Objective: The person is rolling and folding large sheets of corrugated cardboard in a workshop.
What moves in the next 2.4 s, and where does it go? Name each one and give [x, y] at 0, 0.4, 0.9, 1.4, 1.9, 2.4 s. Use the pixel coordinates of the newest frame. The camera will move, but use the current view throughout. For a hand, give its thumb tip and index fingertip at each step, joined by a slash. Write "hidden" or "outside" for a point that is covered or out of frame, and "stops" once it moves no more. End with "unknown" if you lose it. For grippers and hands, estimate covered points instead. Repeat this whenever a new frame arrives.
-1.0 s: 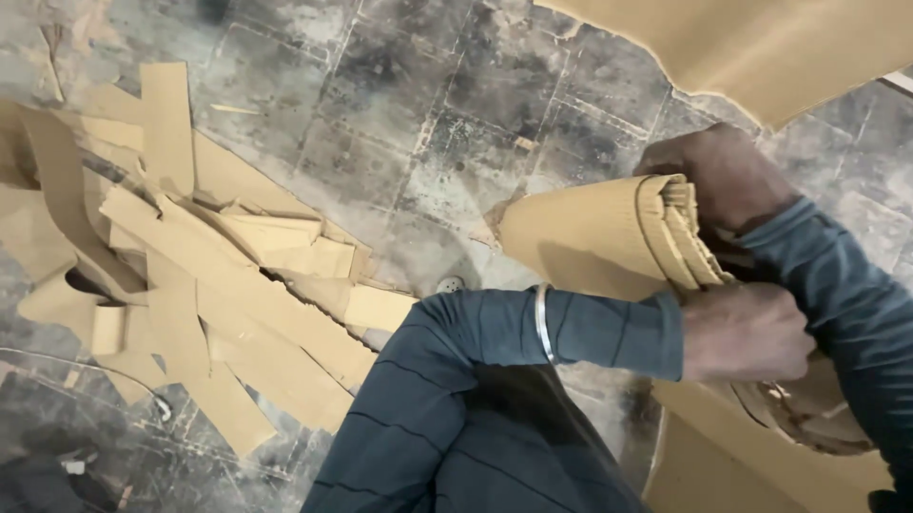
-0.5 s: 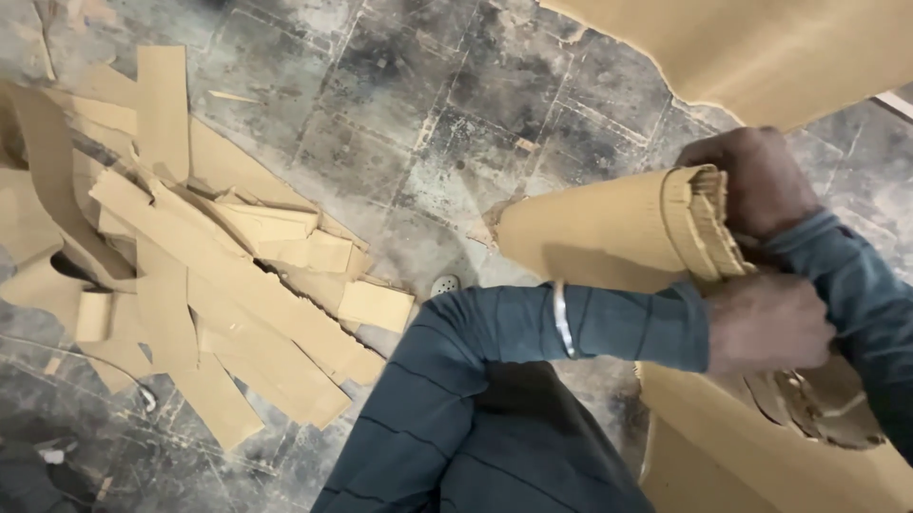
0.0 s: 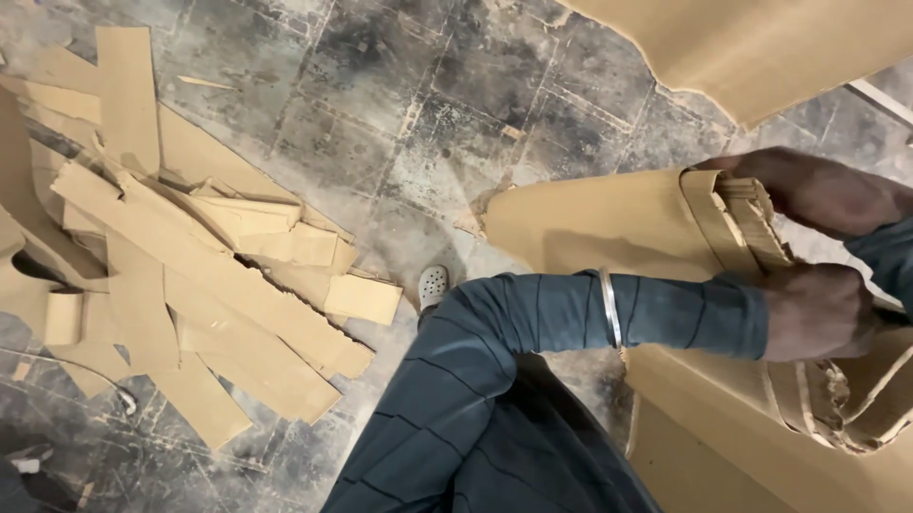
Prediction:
large rolled corrugated cardboard sheet: [692, 271] [702, 252] [714, 272] [734, 316] [746, 370] [737, 364]
left hand: [840, 331]/[840, 321] [827, 299]/[813, 306] [672, 200]/[683, 149] [625, 221]/[624, 189] [647, 246]/[658, 213] [654, 227]/[668, 207]
right hand: [744, 179]/[710, 177] [730, 174]/[726, 138] [724, 174]/[704, 136] [619, 215]/[605, 179] [638, 313]/[724, 176] [730, 258]/[728, 188]

